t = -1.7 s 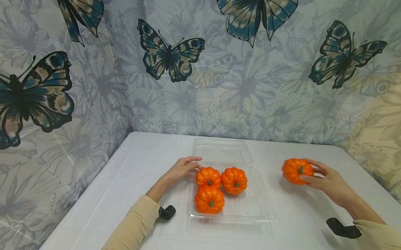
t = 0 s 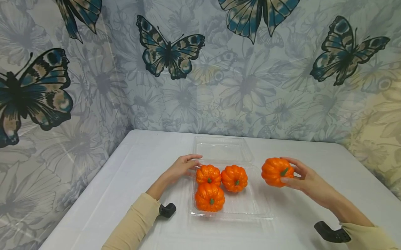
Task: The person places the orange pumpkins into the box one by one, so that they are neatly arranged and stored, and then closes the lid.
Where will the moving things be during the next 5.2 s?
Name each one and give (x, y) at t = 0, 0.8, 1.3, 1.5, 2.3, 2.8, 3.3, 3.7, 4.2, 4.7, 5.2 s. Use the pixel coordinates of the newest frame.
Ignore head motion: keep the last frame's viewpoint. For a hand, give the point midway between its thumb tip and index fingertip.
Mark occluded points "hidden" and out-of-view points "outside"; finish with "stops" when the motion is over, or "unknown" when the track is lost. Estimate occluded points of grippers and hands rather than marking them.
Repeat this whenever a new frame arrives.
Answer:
orange pumpkin: (277, 172) (267, 176) (259, 180) (253, 184) (242, 195) (241, 198) stops
right hand: (287, 169) (276, 173) (267, 176) (262, 180) (251, 193) (249, 195) (247, 196) (248, 194) (248, 196) (250, 193) (264, 162)

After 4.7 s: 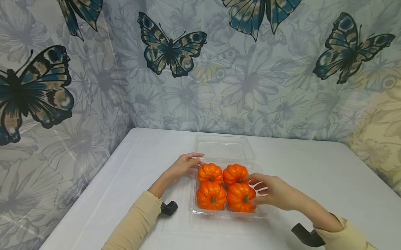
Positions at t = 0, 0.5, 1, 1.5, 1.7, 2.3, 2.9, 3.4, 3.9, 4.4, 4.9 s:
orange pumpkin: (241, 197) (241, 197) (241, 197) (241, 197) (241, 197) (241, 197) (241, 197) (241, 197) (241, 197) (241, 198) (236, 187)
left hand: (206, 159) (207, 158) (203, 154) (201, 155) (201, 156) (202, 157) (202, 158) (202, 155) (202, 156) (201, 154) (195, 150)
right hand: (253, 192) (267, 161) (272, 154) (264, 156) (261, 158) (264, 159) (265, 162) (267, 167) (268, 168) (268, 175) (268, 185)

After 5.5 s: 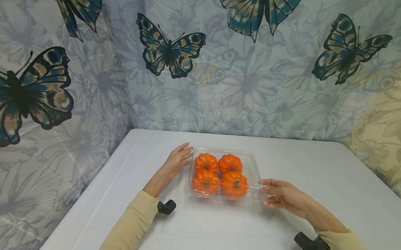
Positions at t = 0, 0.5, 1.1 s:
orange pumpkin: (234, 185) (235, 177) (235, 175)
clear plastic box with hinged lid: (226, 174) (226, 167) (225, 166)
left hand: (195, 147) (196, 171) (197, 176)
right hand: (267, 188) (265, 180) (266, 179)

